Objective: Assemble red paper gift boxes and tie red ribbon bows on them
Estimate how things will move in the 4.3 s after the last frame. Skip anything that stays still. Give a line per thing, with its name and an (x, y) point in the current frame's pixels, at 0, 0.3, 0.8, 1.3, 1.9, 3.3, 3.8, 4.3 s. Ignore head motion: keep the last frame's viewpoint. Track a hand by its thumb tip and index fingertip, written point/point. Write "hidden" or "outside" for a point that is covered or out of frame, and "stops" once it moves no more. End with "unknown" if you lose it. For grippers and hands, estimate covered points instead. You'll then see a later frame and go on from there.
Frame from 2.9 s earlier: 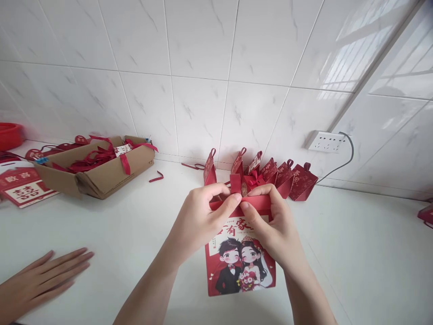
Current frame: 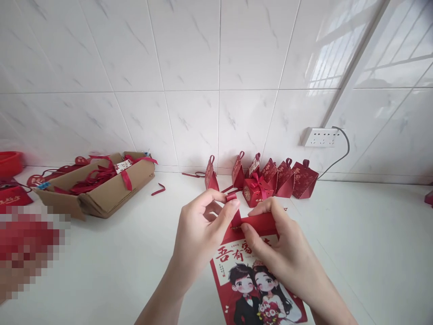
red gift bag with cartoon wedding couple: (256, 275) (247, 268) (248, 270) (262, 198) (246, 215) hidden hidden hidden
left hand: (237, 198)/(230, 211) (235, 194)/(231, 206) (232, 194)/(229, 200) (239, 218)/(236, 191) (227, 193)/(207, 203) unknown
right hand: (243, 223)/(253, 225) (239, 219)/(247, 220) (241, 217)/(247, 219) (291, 170)/(294, 180) (255, 199)/(264, 210) unknown

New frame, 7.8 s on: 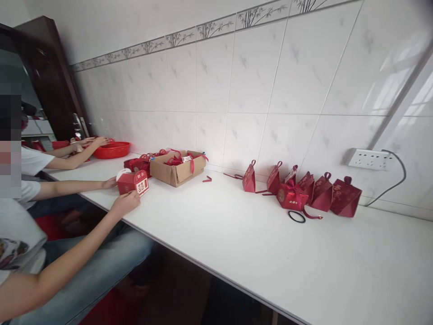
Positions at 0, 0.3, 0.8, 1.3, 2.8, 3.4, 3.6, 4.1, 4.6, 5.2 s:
red square gift box with ribbon: (292, 197) (292, 197) (290, 192) (276, 196) (269, 230) (269, 237) (270, 241) (270, 241) (264, 250) (260, 241)
left hand: (189, 225)/(197, 235) (265, 245)/(267, 260) (271, 216)/(267, 224) (261, 204)/(261, 204) (241, 229)/(246, 234) (240, 223)/(245, 232) (240, 225)/(243, 228) (268, 223)/(260, 211) (255, 223)/(250, 223) (228, 234)/(227, 227)

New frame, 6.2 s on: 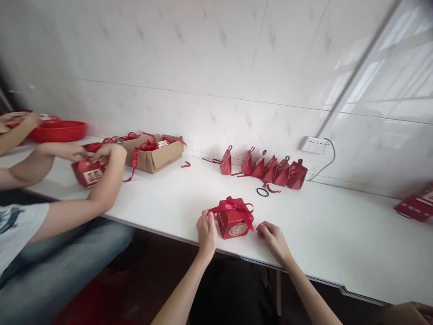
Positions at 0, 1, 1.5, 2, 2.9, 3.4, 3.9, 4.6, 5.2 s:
red square gift box with ribbon: (233, 218) (234, 217) (234, 217) (238, 219) (240, 228) (239, 229) (242, 232) (243, 233) (247, 229)
left hand: (208, 212)/(214, 218) (213, 219)/(214, 230) (226, 234)/(227, 245) (209, 221)/(210, 231) (180, 206)/(182, 209) (212, 214)/(213, 209) (242, 215)/(238, 214) (231, 211)/(225, 215) (222, 206)/(221, 210)
right hand: (258, 224)/(258, 235) (259, 218)/(255, 233) (245, 223)/(247, 240) (263, 221)/(262, 234) (325, 228)/(323, 237) unknown

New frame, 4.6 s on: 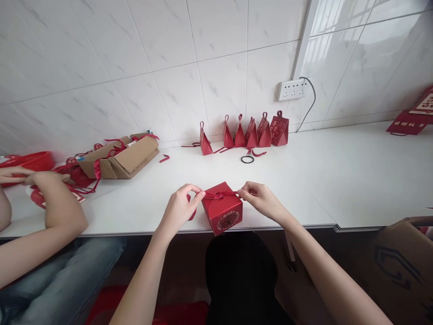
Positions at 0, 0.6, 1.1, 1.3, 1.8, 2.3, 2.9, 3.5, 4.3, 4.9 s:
left hand: (204, 192)/(201, 197) (194, 190)/(197, 194) (183, 186)/(182, 185) (208, 191)/(210, 195) (217, 198)/(219, 201) (221, 199)/(222, 200) (218, 197)/(221, 200) (220, 200)/(221, 199) (219, 198)/(220, 196) (209, 190)/(211, 187)
right hand: (237, 189)/(246, 198) (245, 195)/(258, 204) (239, 179)/(245, 200) (225, 186)/(227, 193) (226, 198)/(228, 203) (229, 198)/(227, 200) (223, 199)/(225, 200) (228, 198)/(226, 199) (222, 200)/(225, 200) (221, 187)/(227, 196)

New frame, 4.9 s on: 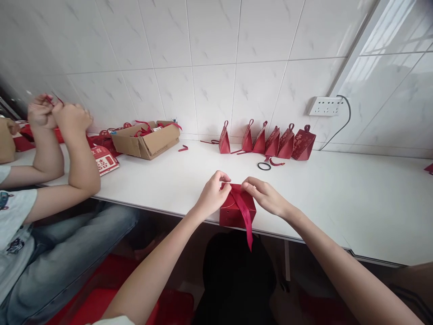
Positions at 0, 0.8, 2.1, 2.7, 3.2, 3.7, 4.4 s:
red square gift box with ribbon: (237, 208) (236, 209) (235, 211) (231, 211) (230, 215) (233, 212) (234, 212)
left hand: (227, 187)/(230, 185) (223, 185)/(226, 180) (187, 161)/(186, 156) (180, 165)/(178, 160) (189, 161)/(188, 147) (208, 137)/(200, 139) (225, 133)/(231, 139)
right hand: (241, 186)/(244, 197) (249, 200)/(250, 200) (234, 191)/(239, 197) (265, 174)/(262, 178) (264, 137)/(265, 149) (241, 145)/(234, 140) (236, 146)/(236, 157)

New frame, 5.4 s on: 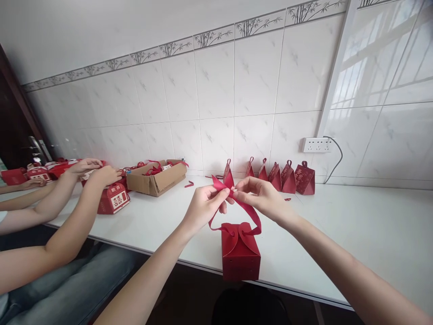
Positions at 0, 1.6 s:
left hand: (230, 189)/(232, 201) (235, 190)/(245, 196)
right hand: (231, 194)/(236, 193) (243, 218)/(237, 206)

